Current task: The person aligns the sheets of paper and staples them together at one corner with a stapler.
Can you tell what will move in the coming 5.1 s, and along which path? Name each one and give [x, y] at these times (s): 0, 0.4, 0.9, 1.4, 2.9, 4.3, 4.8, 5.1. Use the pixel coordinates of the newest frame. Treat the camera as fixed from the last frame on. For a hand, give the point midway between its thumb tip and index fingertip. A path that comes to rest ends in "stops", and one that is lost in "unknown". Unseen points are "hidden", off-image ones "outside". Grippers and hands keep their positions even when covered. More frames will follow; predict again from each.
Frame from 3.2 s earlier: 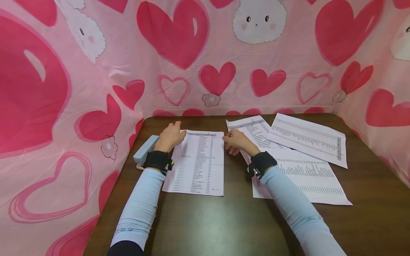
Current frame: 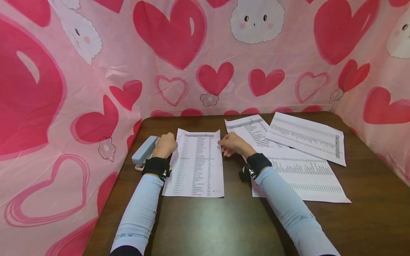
printed paper sheet: [195, 163] [195, 164] [199, 164] [202, 164] [207, 180] [208, 195] stops
left hand: [171, 143] [171, 144] [170, 147] [171, 148] [176, 160] [178, 173] stops
right hand: [217, 145] [217, 147] [221, 145] [225, 144] [231, 159] [232, 172] stops

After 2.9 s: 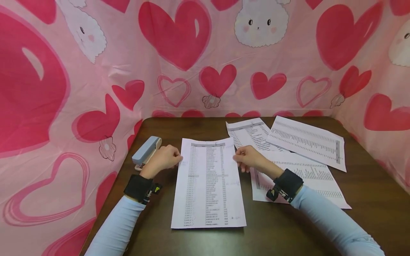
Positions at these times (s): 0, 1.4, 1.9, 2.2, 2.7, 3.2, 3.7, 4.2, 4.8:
printed paper sheet: [208, 182] [209, 196] stops
left hand: [177, 161] [179, 174] [178, 176] [178, 176] [183, 162] [192, 158] [201, 159] [206, 157] [217, 161]
right hand: [232, 161] [233, 174] [233, 175] [233, 173] [236, 162] [244, 153] [251, 150] [259, 151] [265, 150]

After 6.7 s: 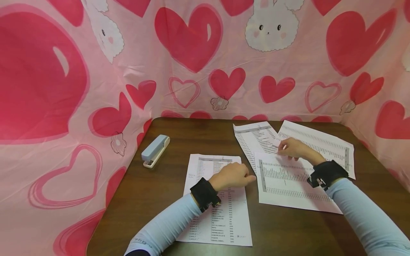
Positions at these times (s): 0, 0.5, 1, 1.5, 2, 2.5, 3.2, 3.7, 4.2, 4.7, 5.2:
left hand: [248, 183] [250, 186] [253, 187] [256, 191] [257, 192] [258, 193] [257, 191] [257, 192] [257, 190] [256, 181] [252, 170]
right hand: [277, 154] [278, 155] [278, 156] [280, 159] [281, 160] [281, 160] [283, 158] [288, 158] [292, 155] [296, 152] [299, 151]

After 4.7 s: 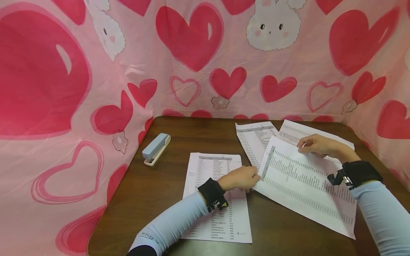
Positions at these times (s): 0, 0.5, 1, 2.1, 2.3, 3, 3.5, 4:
printed paper sheet: [306, 182] [305, 180] [302, 180] [286, 177] [282, 176] [274, 173] [266, 172] [258, 170]
left hand: [256, 180] [252, 169] [247, 162] [232, 146] [228, 144] [221, 137] [216, 134] [211, 128]
right hand: [296, 152] [299, 151] [299, 150] [293, 147] [291, 146] [285, 144] [281, 144] [276, 143]

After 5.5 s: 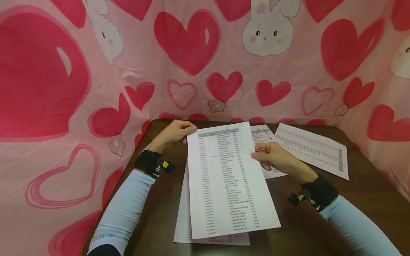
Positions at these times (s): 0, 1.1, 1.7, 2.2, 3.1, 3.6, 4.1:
printed paper sheet: [229, 177] [223, 181] [221, 184] [219, 187] [216, 191] [215, 194] [213, 194]
left hand: [194, 129] [196, 134] [196, 138] [195, 141] [194, 146] [194, 148] [193, 150]
right hand: [249, 156] [247, 164] [245, 170] [243, 173] [240, 176] [239, 178] [238, 179]

